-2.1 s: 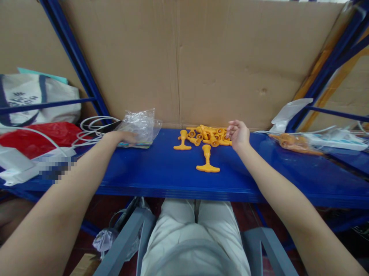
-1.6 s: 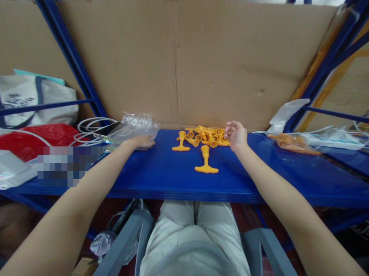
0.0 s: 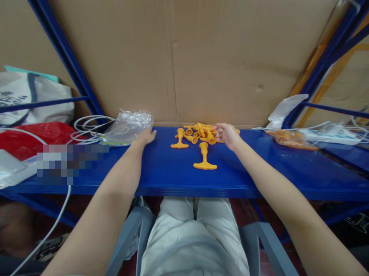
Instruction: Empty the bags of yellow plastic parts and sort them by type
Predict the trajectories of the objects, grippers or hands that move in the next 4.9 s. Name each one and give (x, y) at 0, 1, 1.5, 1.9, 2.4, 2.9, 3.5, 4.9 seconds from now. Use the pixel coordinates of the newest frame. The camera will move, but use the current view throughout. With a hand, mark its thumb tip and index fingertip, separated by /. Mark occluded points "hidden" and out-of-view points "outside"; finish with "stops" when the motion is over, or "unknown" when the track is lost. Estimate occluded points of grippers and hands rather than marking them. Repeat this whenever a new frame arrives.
yellow T-shaped plastic handle: (180, 140) (180, 140) (183, 139) (186, 138) (188, 135) stops
yellow T-shaped plastic handle: (205, 159) (213, 144) (211, 141) (211, 141) (211, 141) (211, 141) (214, 142) (214, 142)
left hand: (155, 130)/(151, 127) (176, 132)/(177, 134) (178, 139)/(186, 138) (185, 140)/(187, 135) (187, 139)/(186, 142) stops
right hand: (217, 122)/(216, 126) (210, 147)/(206, 146) (211, 144)/(209, 147) (209, 141)/(206, 142) (207, 145)/(203, 147) (207, 143)/(204, 145) (244, 123)/(243, 123) unknown

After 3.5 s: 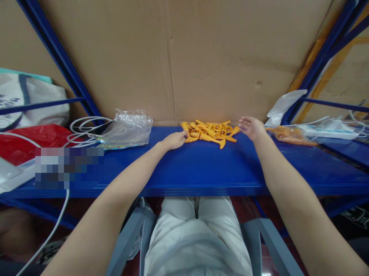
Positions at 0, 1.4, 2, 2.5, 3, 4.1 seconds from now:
clear bag with colorful strip: (291, 135) hidden (289, 131) (268, 113) (228, 107) (204, 127)
left hand: (183, 138)/(187, 138) (184, 138)/(187, 139) (184, 138)/(186, 139) (184, 138)/(186, 139) (185, 136)/(186, 135) (190, 133)/(195, 115)

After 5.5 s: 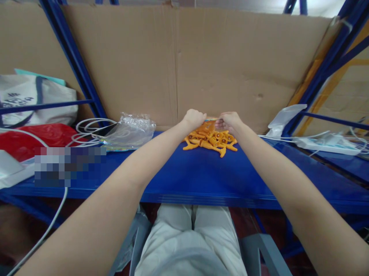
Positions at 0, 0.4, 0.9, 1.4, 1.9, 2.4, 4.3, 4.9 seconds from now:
clear bag with colorful strip: (210, 126) (211, 127) (211, 115) (218, 86) (205, 118) (199, 131) (209, 130) (208, 131)
left hand: (202, 119)/(204, 118) (195, 126)/(195, 125) (198, 108)/(202, 101) (198, 97)/(204, 77) (191, 119)/(193, 121) (188, 126)/(187, 132) stops
right hand: (215, 115)/(221, 109) (222, 113)/(224, 110) (225, 107)/(221, 107) (239, 85)/(232, 84) (220, 118)/(222, 111) (213, 132)/(216, 125) unknown

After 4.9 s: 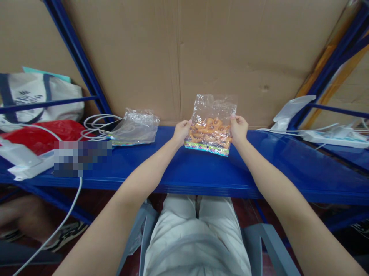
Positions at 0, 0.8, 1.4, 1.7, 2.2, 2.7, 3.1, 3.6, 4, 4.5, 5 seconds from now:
clear bag with colorful strip: (212, 125) (213, 127) (206, 123) (212, 118) (214, 115) (210, 119) (199, 133) (198, 133) (208, 119) (205, 117) (205, 118)
left hand: (190, 120)/(192, 125) (193, 121)/(193, 126) (190, 117)/(188, 123) (192, 118)/(194, 126) (195, 120)/(194, 127) (187, 112)/(190, 124) (177, 112)/(180, 118) (175, 112)/(178, 119) (199, 123)/(197, 131) (196, 125)/(193, 131) (197, 125)/(193, 131)
right hand: (231, 111)/(229, 118) (229, 111)/(227, 117) (220, 116)/(221, 125) (227, 113)/(224, 119) (228, 113)/(225, 115) (224, 114)/(222, 117) (210, 120)/(210, 124) (211, 121)/(210, 125) (223, 115)/(220, 119) (206, 133)/(208, 131) (207, 136)/(208, 133)

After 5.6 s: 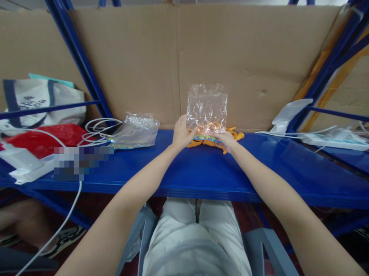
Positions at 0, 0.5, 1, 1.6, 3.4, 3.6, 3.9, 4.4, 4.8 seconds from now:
clear bag with colorful strip: (207, 113) (210, 119) (208, 124) (205, 123) hidden (138, 131) stops
left hand: (197, 128)/(191, 117) (202, 142)/(208, 141) (199, 137)/(205, 136) (197, 133)/(201, 135) unknown
right hand: (207, 134)/(210, 132) (208, 134)/(210, 133) (206, 134)/(209, 135) (206, 129)/(208, 133) (208, 141)/(206, 141) (207, 142)/(205, 141) (206, 143)/(206, 141) (205, 144)/(205, 142) (206, 135)/(206, 132)

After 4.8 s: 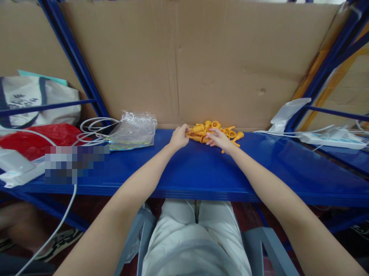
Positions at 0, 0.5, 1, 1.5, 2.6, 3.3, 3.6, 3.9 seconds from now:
yellow T-shaped plastic handle: (192, 134) (198, 136) stops
left hand: (184, 136)/(191, 132) (192, 137)/(200, 138) (190, 135)/(198, 134) (189, 135)/(198, 134) (189, 136)/(197, 134) (192, 138)/(198, 136) stops
right hand: (204, 134)/(205, 131) (203, 130)/(208, 140) (203, 132)/(207, 134) (204, 131)/(208, 136) (206, 138)/(205, 132) (211, 136)/(206, 131) (213, 133)/(206, 131) (215, 130)/(207, 128)

